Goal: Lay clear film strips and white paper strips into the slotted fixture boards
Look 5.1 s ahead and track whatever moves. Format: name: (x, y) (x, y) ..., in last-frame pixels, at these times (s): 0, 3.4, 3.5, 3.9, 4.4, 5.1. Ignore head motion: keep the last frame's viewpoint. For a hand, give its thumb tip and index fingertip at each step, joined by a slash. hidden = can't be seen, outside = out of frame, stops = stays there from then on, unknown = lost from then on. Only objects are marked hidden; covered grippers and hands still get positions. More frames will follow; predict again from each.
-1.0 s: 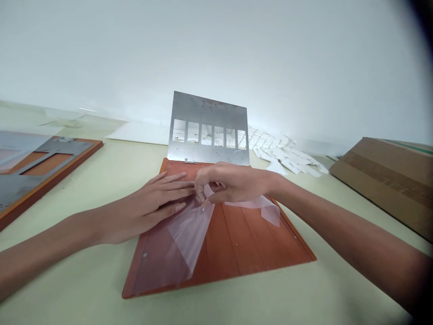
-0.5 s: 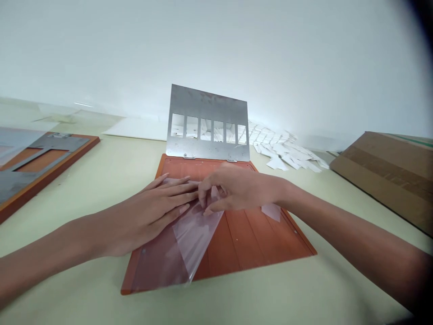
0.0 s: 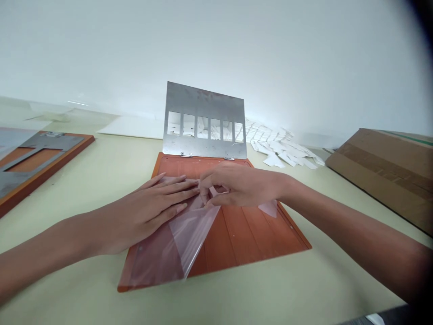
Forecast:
clear film strip: (143, 253) (143, 253) (143, 253) (143, 253) (161, 208) (161, 196)
clear film strip: (191, 230) (223, 246) (223, 247) (215, 260) (241, 252) (278, 273)
left hand: (177, 205)/(203, 192) (208, 181)/(188, 207) (215, 201)/(185, 229) (213, 226)/(189, 248) (167, 179)/(148, 194) (189, 155)/(186, 129)
right hand: (209, 203)/(211, 209) (253, 234)/(251, 245) (252, 237)/(252, 248) (267, 252)/(251, 259) (306, 255)/(295, 264) (309, 257)/(291, 257)

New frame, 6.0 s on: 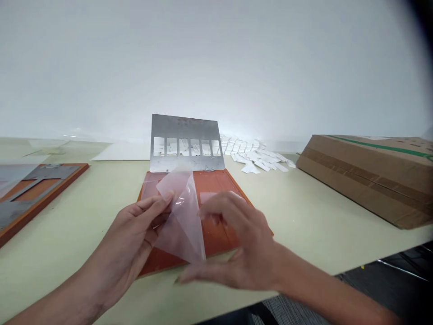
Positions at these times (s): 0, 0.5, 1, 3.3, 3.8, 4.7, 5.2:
clear film strip: (213, 197) (213, 197) (213, 197) (245, 172) (237, 172) (235, 186) (236, 186)
clear film strip: (181, 215) (164, 197) (175, 207) (194, 198) stops
left hand: (180, 198)/(176, 208) (173, 204)/(172, 208) (169, 205)/(173, 212) (219, 185)/(217, 167) (233, 167)/(225, 173) (223, 182)/(229, 181) (223, 177)/(228, 174)
right hand: (178, 286)/(201, 216) (176, 249)/(183, 230) (206, 210)/(221, 244) (242, 178)/(240, 173) (249, 183)/(248, 187) (253, 224)/(244, 211) (255, 224)/(243, 209)

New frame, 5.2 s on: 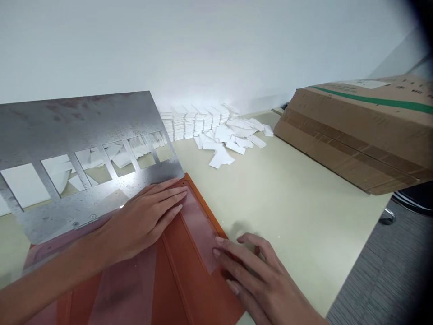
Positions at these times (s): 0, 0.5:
right hand: (234, 276)/(216, 255) (229, 283)/(217, 247)

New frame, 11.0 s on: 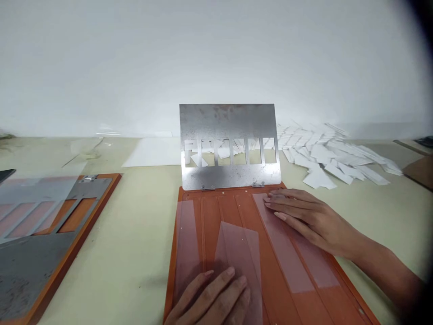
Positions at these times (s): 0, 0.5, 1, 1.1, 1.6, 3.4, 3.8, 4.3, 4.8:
clear film strip: (282, 244) (283, 243) (284, 243) (285, 244) (301, 262) stops
clear film strip: (238, 266) (238, 266) (238, 266) (238, 266) (232, 299) (246, 274) (249, 271) (242, 260) (239, 247)
right hand: (284, 216)/(266, 204) (284, 215)/(266, 204) (280, 215)/(262, 201) (280, 215)/(261, 200) (276, 228)/(262, 205) unknown

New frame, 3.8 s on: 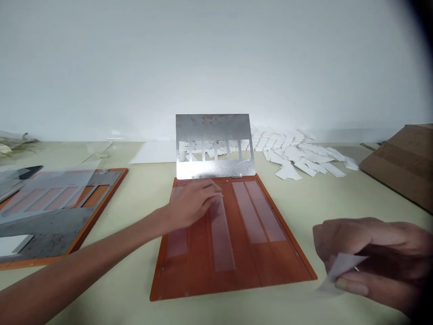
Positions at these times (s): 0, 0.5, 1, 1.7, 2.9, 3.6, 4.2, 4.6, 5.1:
clear film strip: (221, 231) (217, 226) (217, 219) stops
clear film strip: (335, 274) (322, 268) (310, 263) (250, 245) (248, 246) (238, 224) (233, 219) stops
left hand: (219, 196)/(221, 195) (215, 205)/(219, 195) (214, 198)/(218, 188) (253, 245)/(270, 285) (216, 201)/(217, 185) (171, 225)/(180, 198) (154, 216)/(163, 199) (156, 214)/(165, 200) (169, 209)/(175, 191)

